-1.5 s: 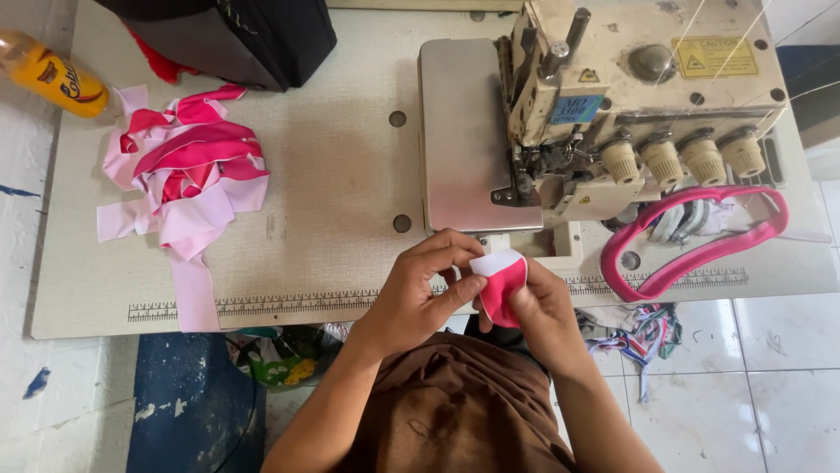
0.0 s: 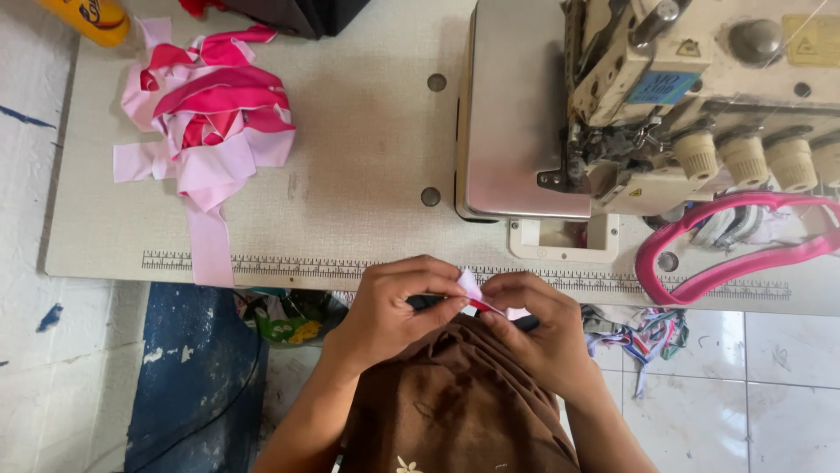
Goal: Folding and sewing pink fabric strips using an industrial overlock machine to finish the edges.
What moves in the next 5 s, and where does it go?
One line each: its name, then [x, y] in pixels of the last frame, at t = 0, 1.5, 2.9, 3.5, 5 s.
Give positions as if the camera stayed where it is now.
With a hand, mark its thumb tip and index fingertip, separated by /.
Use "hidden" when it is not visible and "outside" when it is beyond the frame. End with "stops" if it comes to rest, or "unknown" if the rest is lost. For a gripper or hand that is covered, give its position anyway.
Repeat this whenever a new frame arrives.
hot pink and pale pink fabric strip: [480, 301] [567, 264] [569, 239] [565, 236] [550, 241]
left hand: [468, 299]/[466, 291] [581, 228]/[587, 220] [569, 187]/[565, 182] [568, 179]/[565, 175] [532, 251]/[532, 284]
right hand: [480, 311]/[485, 310] [558, 250]/[552, 255] [566, 230]/[551, 244] [565, 238]/[548, 251] [544, 245]/[544, 249]

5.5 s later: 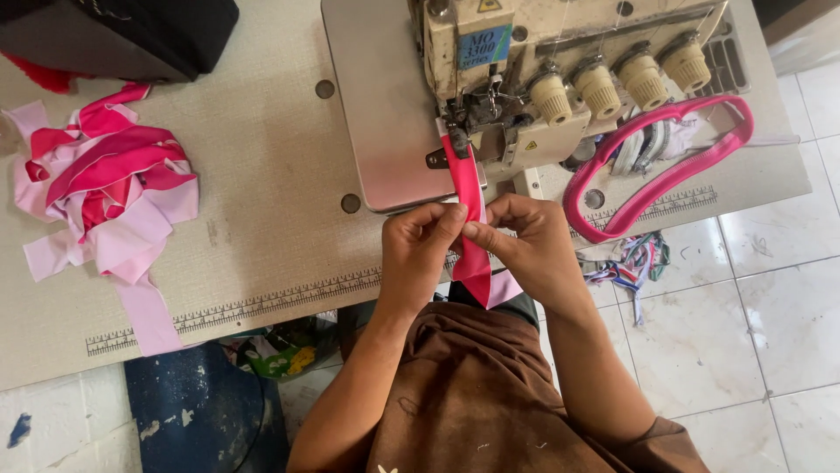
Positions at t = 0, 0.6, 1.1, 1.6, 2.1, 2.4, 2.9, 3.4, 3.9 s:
hot pink and pale pink fabric strip: [470, 214] [471, 217] [472, 214] [470, 198] [466, 202] [469, 202] [466, 195] stops
left hand: [465, 212]/[473, 227] [470, 215]/[474, 232] [476, 222]/[480, 231] [484, 245]/[469, 237] [469, 236]/[477, 247] [472, 243]/[478, 246] [461, 210]/[471, 235] [461, 209]/[468, 243] [462, 212]/[471, 235]
right hand: [461, 229]/[475, 231] [467, 231]/[467, 240] [463, 239]/[470, 244] [467, 208]/[472, 216] [459, 228]/[467, 229] [467, 233]/[471, 239] [464, 232]/[468, 245] [467, 243]/[463, 247] [468, 242]/[462, 255]

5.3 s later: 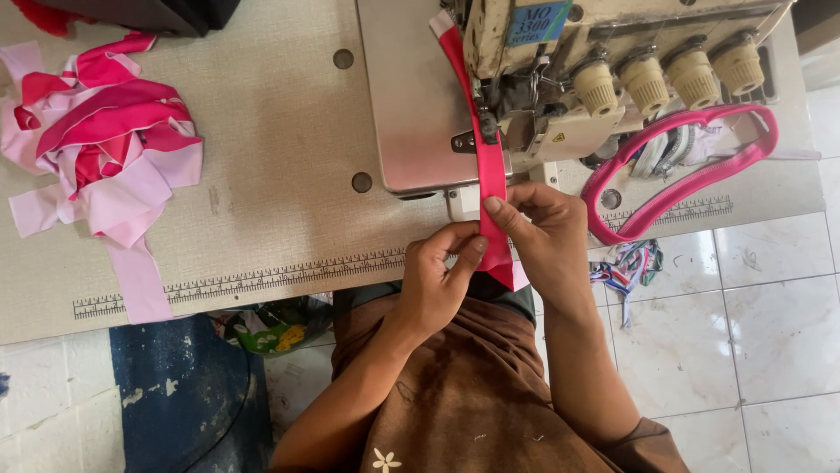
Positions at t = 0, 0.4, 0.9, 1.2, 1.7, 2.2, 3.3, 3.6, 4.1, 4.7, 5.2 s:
left hand: [490, 238]/[497, 232] [498, 236]/[497, 236] [496, 225]/[493, 228] [495, 227]/[499, 230] [483, 234]/[498, 232] [490, 206]/[498, 226] [499, 225]/[488, 224] [495, 219]/[496, 229] [506, 226]/[500, 224] [498, 218]/[499, 235] [510, 225]/[509, 239]
right hand: [485, 199]/[489, 204] [485, 190]/[487, 197] [494, 181]/[491, 191] [503, 216]/[496, 213] [490, 226]/[493, 227] [499, 233]/[505, 242] [493, 186]/[491, 203] [496, 196]/[491, 201] [487, 270]/[502, 265] [497, 246]/[490, 251] [493, 268]/[502, 274]

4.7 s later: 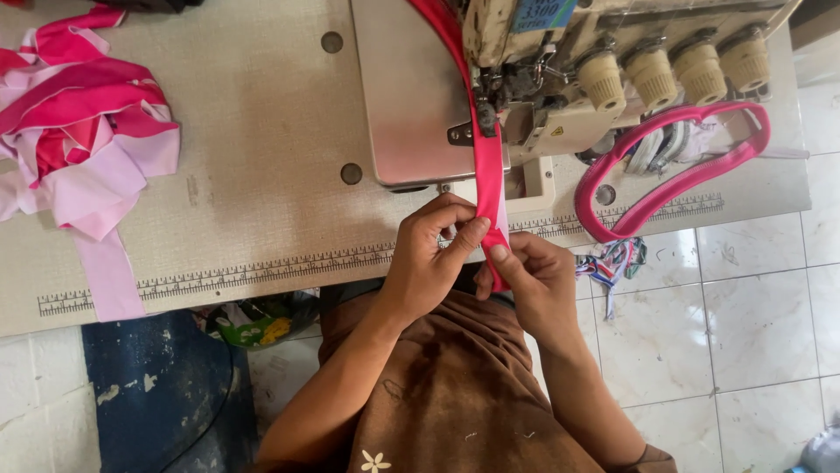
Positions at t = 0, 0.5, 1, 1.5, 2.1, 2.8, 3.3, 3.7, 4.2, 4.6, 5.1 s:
left hand: [489, 219]/[489, 236] [501, 226]/[500, 240] [498, 234]/[498, 237] [481, 223]/[480, 214] [492, 233]/[484, 226] [492, 241]/[480, 197] [490, 247]/[478, 198] [496, 239]/[474, 206] [487, 239]/[481, 215] [495, 255]/[472, 221] [482, 278]/[480, 266]
right hand: [487, 246]/[479, 251] [482, 268]/[492, 274] [487, 273]/[497, 283] [485, 227]/[492, 243] [488, 216]/[491, 222] [478, 229]/[477, 232] [487, 211]/[488, 229] [494, 182]/[490, 205] [497, 218]/[484, 216] [480, 233]/[481, 235] [480, 227]/[480, 232]

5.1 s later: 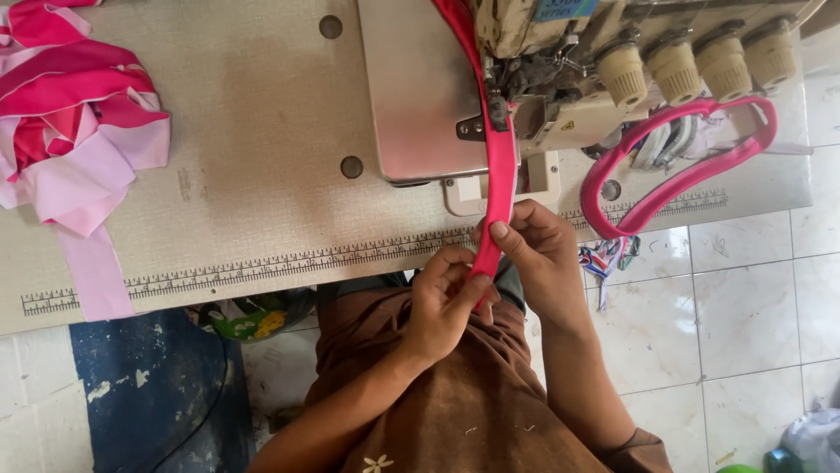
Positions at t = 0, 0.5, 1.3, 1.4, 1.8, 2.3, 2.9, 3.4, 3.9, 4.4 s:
left hand: [488, 275]/[486, 262] [515, 304]/[506, 307] [506, 287]/[510, 292] [501, 277]/[507, 285] [492, 270]/[483, 251] [491, 268]/[498, 277] [495, 274]/[496, 274] [485, 268]/[489, 268] [483, 266]/[485, 265] [483, 262]/[498, 263]
right hand: [488, 223]/[488, 228] [494, 241]/[490, 242] [491, 216]/[484, 217] [487, 205]/[482, 207] [498, 194]/[488, 193] [477, 236]/[474, 230] [475, 235]/[471, 229] [484, 210]/[479, 205] [498, 194]/[490, 187] [478, 240]/[478, 245]

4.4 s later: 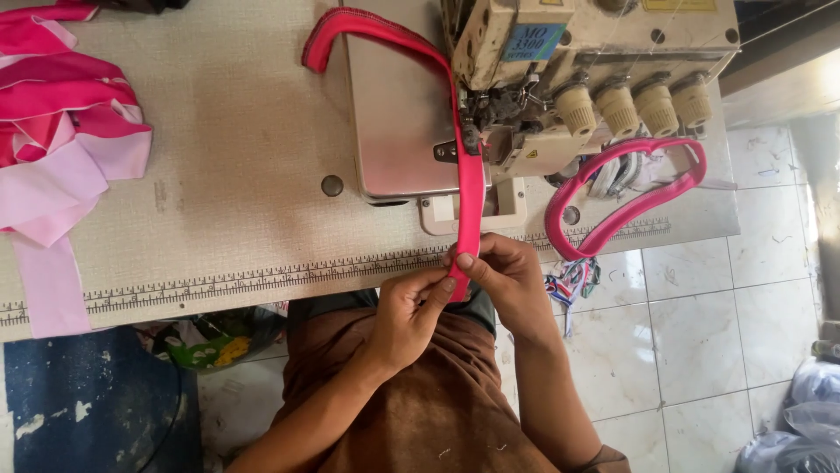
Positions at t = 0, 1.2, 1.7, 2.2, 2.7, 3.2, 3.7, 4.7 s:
left hand: [457, 274]/[470, 276] [459, 273]/[458, 272] [470, 289]/[464, 283] [464, 283]/[463, 274] [461, 281]/[466, 282] [463, 281]/[468, 280] [460, 283]/[467, 277] [468, 276]/[469, 274]
right hand: [452, 254]/[452, 259] [446, 250]/[445, 248] [454, 258]/[454, 265] [456, 213]/[452, 221] [459, 242]/[454, 237] [455, 258]/[455, 266] [463, 211]/[459, 219] [458, 242]/[457, 247]

